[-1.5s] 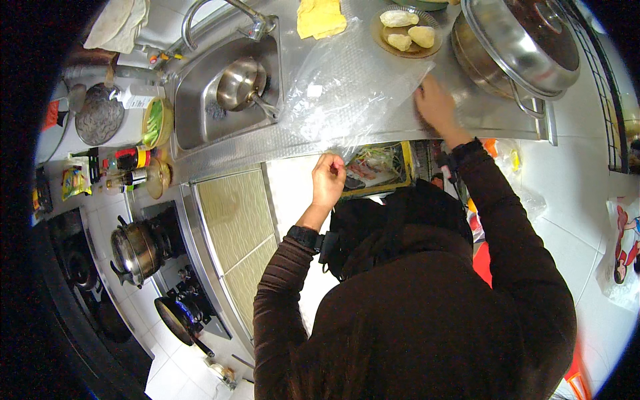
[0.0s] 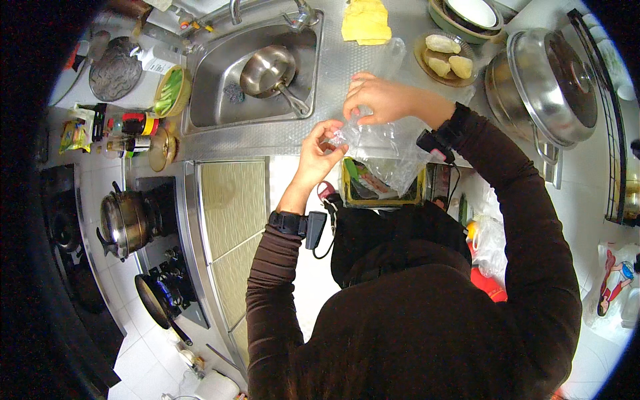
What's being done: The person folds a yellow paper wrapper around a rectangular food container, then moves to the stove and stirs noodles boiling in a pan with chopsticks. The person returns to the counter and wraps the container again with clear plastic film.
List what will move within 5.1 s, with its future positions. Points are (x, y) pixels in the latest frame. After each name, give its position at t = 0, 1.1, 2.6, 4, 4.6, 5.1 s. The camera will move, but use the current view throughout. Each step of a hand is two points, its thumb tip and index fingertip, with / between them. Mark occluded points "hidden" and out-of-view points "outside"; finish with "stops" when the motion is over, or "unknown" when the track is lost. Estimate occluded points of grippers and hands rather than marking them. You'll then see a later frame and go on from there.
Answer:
clear plastic bag: (385, 140) (381, 134) (344, 138) (314, 158) (379, 116) (393, 108)
left hand: (345, 147)/(340, 127) (318, 163)/(314, 157) (267, 188)/(270, 180) (233, 198)/(228, 187) (266, 97)/(265, 80) (322, 80)/(311, 69)
right hand: (363, 122)/(352, 118) (427, 112)/(422, 96) (418, 113)/(412, 107) (401, 142)/(396, 132) (477, 72)/(466, 57) (454, 157)/(445, 137)

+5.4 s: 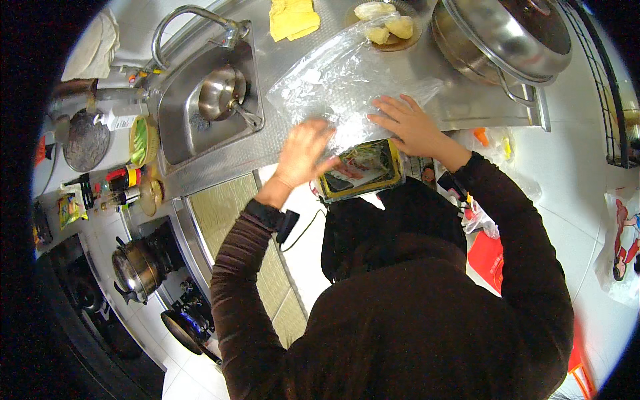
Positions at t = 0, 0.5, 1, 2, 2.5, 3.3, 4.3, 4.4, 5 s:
clear plastic bag: (345, 90) (330, 95) (331, 105) (331, 103) (348, 110) (358, 108) stops
left hand: (331, 158)/(330, 132) (317, 168)/(324, 151) (295, 151)/(292, 145) (287, 145)/(286, 141) (295, 151)/(291, 141) (294, 136)/(288, 134) (301, 129)/(297, 125) (302, 129)/(297, 126) (313, 153)/(318, 136)
right hand: (395, 135)/(372, 115) (387, 137)/(367, 122) (394, 128)/(392, 124) (381, 105)/(378, 92) (388, 103)/(388, 106) (402, 106)/(406, 111) (359, 150)/(344, 122) (359, 150)/(344, 122) (361, 145)/(347, 123)

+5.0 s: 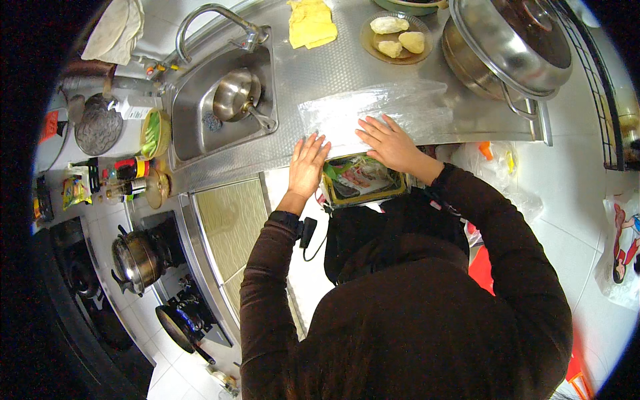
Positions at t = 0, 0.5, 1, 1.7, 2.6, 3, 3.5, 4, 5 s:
clear plastic bag: (370, 116) (368, 124) (364, 122) (364, 123) (380, 115) (377, 118) (360, 120) (351, 132) (330, 125)
left hand: (322, 158)/(328, 143) (316, 146)/(317, 147) (310, 129)/(312, 140) (305, 128)/(303, 139) (310, 126)/(300, 134) (309, 126)/(297, 129) (307, 148)/(302, 148) (310, 176)/(309, 175) (310, 135)/(310, 144)
right hand: (369, 154)/(357, 131) (389, 137)/(391, 132) (395, 104)/(398, 97) (400, 100)/(410, 100) (336, 141)/(331, 117) (391, 109)/(390, 86) (392, 111)/(398, 87) (365, 136)/(358, 115) (369, 140)/(353, 132)

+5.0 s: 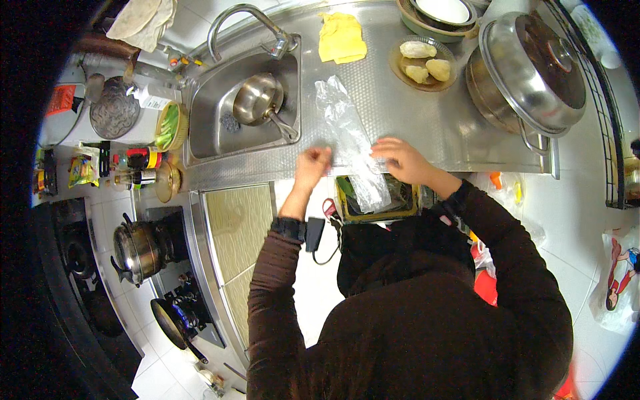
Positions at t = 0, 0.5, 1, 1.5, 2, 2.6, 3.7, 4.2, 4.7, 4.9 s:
clear plastic bag: (352, 143) (354, 144) (348, 142) (349, 141) (354, 153) (352, 163) (345, 166) (350, 160) (356, 151) (361, 150)
left hand: (331, 150)/(329, 159) (328, 116)/(320, 111) (321, 114)/(317, 107) (331, 109)/(333, 98) (325, 118)/(338, 114) (333, 136)/(340, 129) (347, 162)/(348, 135) (352, 141)/(349, 118) (358, 131)/(353, 107) (361, 129)/(357, 106)
right hand: (388, 161)/(374, 152) (350, 109)/(354, 99) (340, 109)/(342, 106) (344, 104)/(341, 102) (360, 107)/(352, 109) (359, 124)/(357, 121) (368, 170)/(350, 144) (370, 184)/(351, 174) (376, 179)/(367, 177) (385, 178)/(377, 176)

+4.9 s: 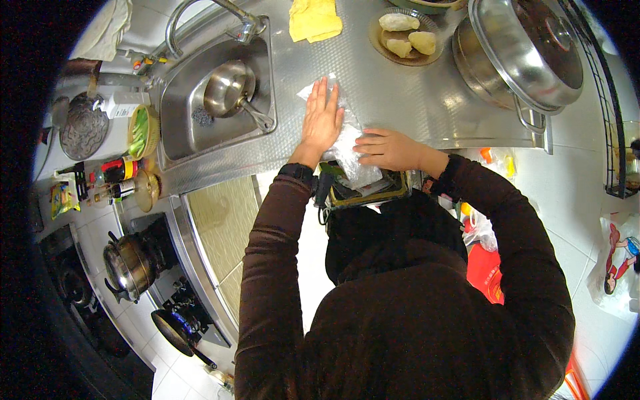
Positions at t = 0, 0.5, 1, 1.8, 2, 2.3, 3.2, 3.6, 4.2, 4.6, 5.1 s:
clear plastic bag: (343, 133) (342, 137) (345, 134) (335, 118) (335, 119) (336, 122) (336, 121) (329, 114) stops
left hand: (341, 110)/(336, 86) (343, 135)/(339, 107) (341, 123)/(342, 110) (340, 125)/(337, 110) (337, 126)/(336, 114) (334, 127)/(338, 115) (333, 129)/(339, 112) (330, 117)/(335, 111) (322, 106)/(313, 106) (318, 105)/(309, 97) (324, 110)/(314, 105)
right hand: (372, 160)/(362, 160) (365, 173)/(353, 172) (362, 168)/(357, 164) (343, 126)/(347, 118) (342, 127)/(346, 117) (359, 141)/(350, 121) (369, 140)/(348, 131) (345, 126)/(340, 113) (327, 105)/(331, 93) (334, 115)/(335, 106) (329, 104)/(334, 96)

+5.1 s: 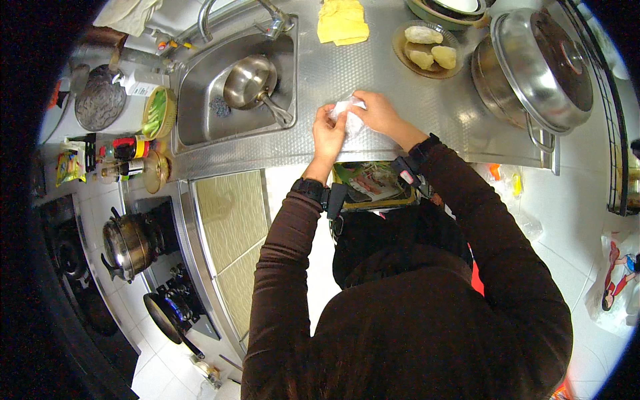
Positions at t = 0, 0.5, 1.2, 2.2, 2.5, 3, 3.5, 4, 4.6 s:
clear plastic bag: (349, 114) (350, 112) (349, 113) (349, 120) (347, 115) (369, 129) (392, 145) (418, 148) (447, 147)
left hand: (343, 112)/(334, 106) (341, 115)/(334, 109) (336, 113)/(331, 111) (332, 110)/(326, 112) (333, 111)/(325, 110) (348, 129)/(344, 124) (375, 123)/(370, 116) (413, 126)/(414, 131) (454, 126)/(441, 135)
right hand: (349, 106)/(355, 99) (351, 103)/(360, 97) (354, 109)/(350, 99) (339, 122)/(331, 100) (337, 127)/(332, 97) (385, 122)/(390, 100) (402, 135)/(398, 134) (430, 140)/(425, 142) (470, 137)/(458, 142)

